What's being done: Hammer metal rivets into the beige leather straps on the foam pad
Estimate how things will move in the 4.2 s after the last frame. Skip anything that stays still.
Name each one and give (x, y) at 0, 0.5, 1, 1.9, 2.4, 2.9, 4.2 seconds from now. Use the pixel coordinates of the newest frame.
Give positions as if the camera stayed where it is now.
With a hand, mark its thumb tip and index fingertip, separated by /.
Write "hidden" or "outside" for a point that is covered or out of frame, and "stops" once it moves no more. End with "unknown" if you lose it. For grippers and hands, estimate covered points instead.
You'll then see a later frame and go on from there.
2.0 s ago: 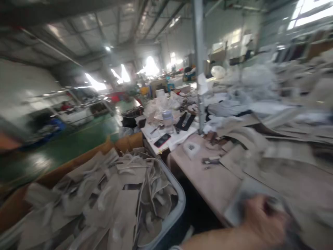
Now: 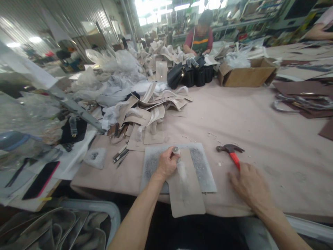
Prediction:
red and black claw hammer: (241, 171) (230, 158) (224, 149) (247, 175) (247, 175) (247, 175) (222, 172)
metal rivet punch: (175, 151) (176, 152) (177, 152) (169, 146) (172, 150) (174, 155) (181, 157)
beige leather panel with strap: (185, 183) (184, 184) (185, 183) (184, 185) (192, 194) (187, 187) (188, 193)
left hand: (178, 156)/(179, 153) (178, 157)/(180, 154) (178, 157)/(180, 154) (177, 149)/(174, 149) (179, 154)/(176, 146) (182, 158)/(180, 155) (184, 164)/(185, 162)
right hand: (230, 169)/(236, 165) (220, 155)/(224, 165) (216, 148)/(220, 156) (182, 179)/(177, 177) (193, 177)/(196, 172) (179, 184)/(184, 173) (223, 176)/(232, 183)

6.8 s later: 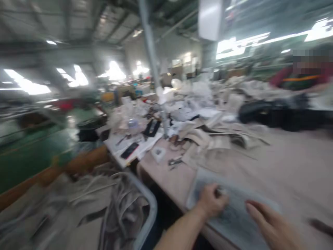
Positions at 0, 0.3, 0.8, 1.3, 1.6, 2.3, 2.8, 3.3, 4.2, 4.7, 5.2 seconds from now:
red and black claw hammer: (323, 228) (323, 228) (323, 228) (323, 228) (323, 228) outside outside outside outside stops
metal rivet punch: (219, 192) (224, 195) (223, 193) (219, 191) (222, 187) (240, 193) (245, 200) (247, 202) (246, 202) (234, 173) (248, 198)
beige leather panel with strap: (215, 162) (215, 162) (228, 177) (245, 197) (245, 239) (250, 247) (251, 249) (249, 248) outside (255, 243) outside
left hand: (238, 204)/(229, 204) (232, 198)/(227, 200) (232, 196)/(229, 199) (227, 197)/(223, 190) (232, 194)/(229, 189) (250, 201)/(245, 195) (252, 207)/(252, 206) (249, 210)/(251, 209) (254, 212)/(253, 209) (246, 181)/(240, 176) (259, 208)/(254, 202)
right hand: (243, 202)/(239, 203) (272, 195)/(265, 196) unknown

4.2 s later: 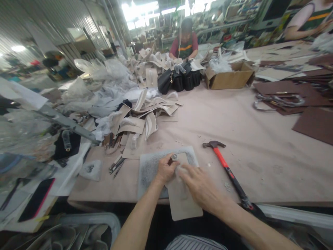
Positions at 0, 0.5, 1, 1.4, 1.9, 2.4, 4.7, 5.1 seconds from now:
red and black claw hammer: (229, 171) (229, 171) (229, 171) (226, 168) (223, 160) (255, 148) hidden hidden
metal rivet punch: (173, 158) (156, 145) (173, 155) (174, 155) (179, 160) (178, 161) hidden (161, 158)
beige leather panel with strap: (132, 147) (132, 147) (132, 147) (132, 147) (132, 147) (132, 147) hidden (142, 141)
left hand: (178, 161)/(178, 160) (164, 147)/(162, 144) (179, 157)/(177, 154) (180, 158)/(178, 156) (181, 163)/(182, 161) (181, 163)/(182, 161) unknown
right hand: (191, 180)/(180, 171) (183, 171)/(183, 162) (179, 176)/(182, 166) (221, 167)/(225, 164) (214, 160)/(216, 167) (219, 165)/(220, 171) unknown

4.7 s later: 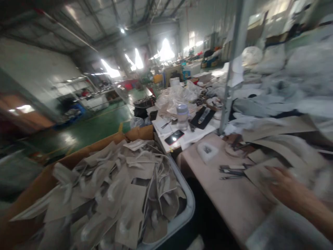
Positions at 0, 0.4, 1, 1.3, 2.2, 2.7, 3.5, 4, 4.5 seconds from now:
beige leather panel with strap: hidden (271, 180) hidden outside outside outside outside outside outside

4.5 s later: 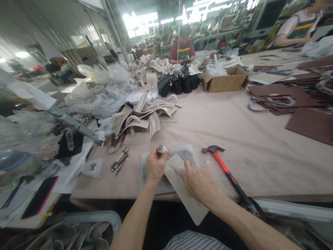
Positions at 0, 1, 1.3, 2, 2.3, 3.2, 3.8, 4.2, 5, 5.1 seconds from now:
red and black claw hammer: (228, 174) (219, 162) (225, 172) (210, 141) (199, 166) (208, 142) stops
metal rivet punch: (162, 150) (171, 155) (173, 156) (174, 158) (175, 159) (156, 158) (155, 160) (155, 162) (157, 159) (157, 160)
beige leather panel with strap: (155, 125) (155, 125) (155, 125) (155, 125) (155, 125) (155, 125) (155, 125) (155, 125) (161, 120) (166, 128)
left hand: (169, 151)/(166, 150) (177, 157)/(175, 155) (177, 159)/(177, 157) unknown
right hand: (185, 172)/(186, 171) (205, 163)/(208, 161) (222, 171)/(224, 172) (203, 147)/(208, 154) (197, 166)/(201, 172) (178, 171)/(172, 164) (71, 226)/(59, 199) (159, 145)/(159, 142) (165, 121)/(165, 125) (172, 130)/(173, 134)

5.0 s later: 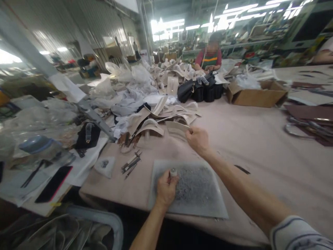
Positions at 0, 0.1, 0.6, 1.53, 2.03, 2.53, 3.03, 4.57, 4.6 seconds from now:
red and black claw hammer: (242, 169) (242, 169) (242, 169) (261, 207) (265, 203) (299, 194) (254, 200) (258, 205) (258, 205)
metal rivet punch: (173, 174) (172, 174) (184, 169) (193, 169) (196, 171) (197, 173) (197, 174) (194, 170) (194, 170)
beige leather panel with strap: (180, 130) (186, 140) (199, 199) (201, 208) (202, 206) (202, 208) stops
left hand: (178, 176)/(177, 174) (178, 176)/(177, 174) (191, 174)/(188, 168) (198, 174)/(198, 171) (199, 178)/(200, 176) (199, 178)/(201, 177) (199, 179)/(202, 175) (200, 174)/(199, 171) (200, 174)/(199, 171)
right hand: (188, 133)/(187, 137) (197, 146)/(196, 151) (201, 232)/(198, 235) (250, 207)/(254, 204) (244, 194)/(249, 207) (269, 189)/(265, 197) (247, 198)/(249, 205) (242, 198)/(247, 196) (245, 200)/(250, 198)

